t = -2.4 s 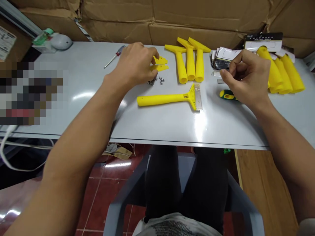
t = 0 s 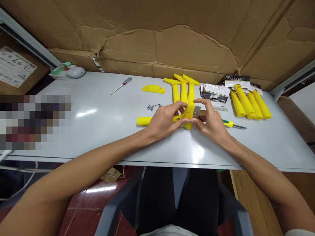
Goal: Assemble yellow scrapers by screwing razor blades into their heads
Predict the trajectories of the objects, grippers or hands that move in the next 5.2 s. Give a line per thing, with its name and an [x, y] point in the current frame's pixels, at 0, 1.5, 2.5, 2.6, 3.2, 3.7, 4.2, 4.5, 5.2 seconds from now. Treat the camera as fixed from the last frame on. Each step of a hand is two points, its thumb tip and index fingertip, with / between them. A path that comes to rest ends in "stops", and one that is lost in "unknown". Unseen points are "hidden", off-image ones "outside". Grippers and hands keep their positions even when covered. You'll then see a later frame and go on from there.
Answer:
yellow scraper with blade: [175, 119] [174, 114] [148, 90] [148, 91] [144, 90] [149, 88] [151, 89] [155, 87] [158, 90]
yellow clamp plate: [188, 113] [187, 112] [159, 77] [158, 78] [152, 76] [156, 75] [156, 78] [158, 78] [160, 81]
left hand: [192, 119]/[187, 109] [199, 120]/[185, 111] [169, 80]/[163, 81] [169, 80]/[162, 81] [167, 77]/[153, 81] [163, 74]/[157, 77] [168, 81]/[157, 82] [168, 79]/[157, 80] [168, 84]/[162, 85]
right hand: [184, 118]/[191, 103] [186, 118]/[192, 117] [188, 118]/[185, 120] [182, 119]/[179, 121] [152, 107]/[153, 112] [173, 101]/[169, 105] [173, 113]/[160, 111] [173, 111]/[163, 108] [173, 115]/[168, 117]

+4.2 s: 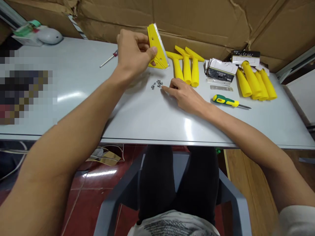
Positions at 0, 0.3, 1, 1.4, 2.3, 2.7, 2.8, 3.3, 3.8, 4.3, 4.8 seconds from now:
yellow scraper with blade: [150, 62] [153, 62] [156, 64] [167, 71] [185, 92] [184, 96] [184, 96] [181, 94] [178, 83] [177, 84] [179, 89]
yellow clamp plate: [157, 46] [158, 48] [161, 51] [173, 59] [198, 90] [199, 93] [199, 94] [197, 90] [187, 72] [183, 76] [188, 89]
small metal nut: hidden hidden hidden hidden hidden hidden hidden [196, 86] [184, 68] [182, 72] [188, 84]
left hand: [172, 49]/[157, 53] [170, 49]/[157, 52] [171, 55]/[163, 57] [182, 66]/[172, 64] [206, 99]/[193, 83] [204, 103]/[193, 86] [204, 102]/[193, 86] [201, 99]/[189, 85] [191, 86]/[187, 71] [188, 86]/[180, 73] [193, 97]/[186, 84]
right hand: [175, 92]/[160, 90] [175, 90]/[163, 88] [176, 94]/[169, 98] [197, 92]/[192, 94] [195, 80]/[202, 90] [192, 76]/[196, 91] [194, 73]/[195, 91] [197, 77]/[195, 91] [193, 89]/[196, 93] [193, 98]/[187, 103] [194, 85]/[189, 91]

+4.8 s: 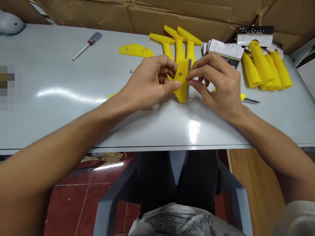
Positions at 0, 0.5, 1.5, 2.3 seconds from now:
yellow scraper with blade: [170, 81] [168, 89] stops
yellow clamp plate: [181, 81] [186, 86] [185, 85] [189, 85]
left hand: [188, 91]/[179, 74] [195, 92]/[184, 84] [198, 91]/[182, 82] [198, 89]/[184, 84]
right hand: [188, 76]/[183, 83] [187, 78]/[184, 80] [187, 77]/[184, 82] [190, 85]/[183, 69]

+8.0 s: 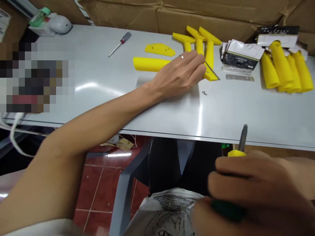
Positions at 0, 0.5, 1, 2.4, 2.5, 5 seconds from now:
yellow scraper with blade: [166, 66] [160, 60] [169, 73] [174, 80] [172, 80] [180, 86]
yellow clamp plate: [207, 72] [203, 70] [201, 88] [205, 98] [204, 98] [206, 93]
green and yellow screwdriver: hidden [213, 91] [242, 75] [265, 53] [268, 50] [251, 55]
left hand: [195, 71]/[200, 75] [189, 69]/[194, 72] [190, 90]/[197, 93] [195, 100]/[200, 104] [194, 98]/[199, 102] [201, 91]/[202, 96]

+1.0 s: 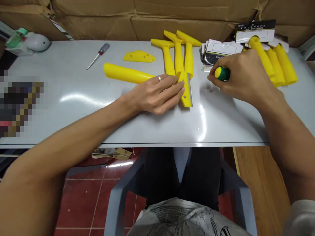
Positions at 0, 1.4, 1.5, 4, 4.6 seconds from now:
yellow scraper with blade: [149, 79] [154, 85] [153, 86] [162, 91] [161, 90]
yellow clamp plate: [185, 90] [189, 101] [188, 101] [191, 95] [191, 95]
green and yellow screwdriver: [222, 73] [236, 50] [238, 47] [222, 54] [218, 51]
left hand: [173, 95]/[182, 96] [179, 104]/[185, 107] [177, 102]/[184, 105] [184, 94]/[187, 99] [181, 94]/[188, 98]

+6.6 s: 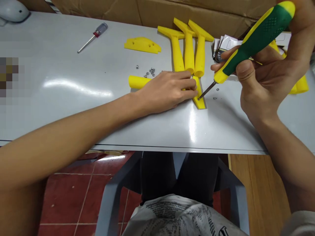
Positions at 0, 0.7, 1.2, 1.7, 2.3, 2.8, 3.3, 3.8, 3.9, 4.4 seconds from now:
green and yellow screwdriver: [246, 49] [245, 50] [246, 55] [246, 59] [242, 61] [239, 59] [238, 54] [252, 50] [252, 47] [246, 47]
right hand: [234, 75]/outside [238, 69]/outside unknown

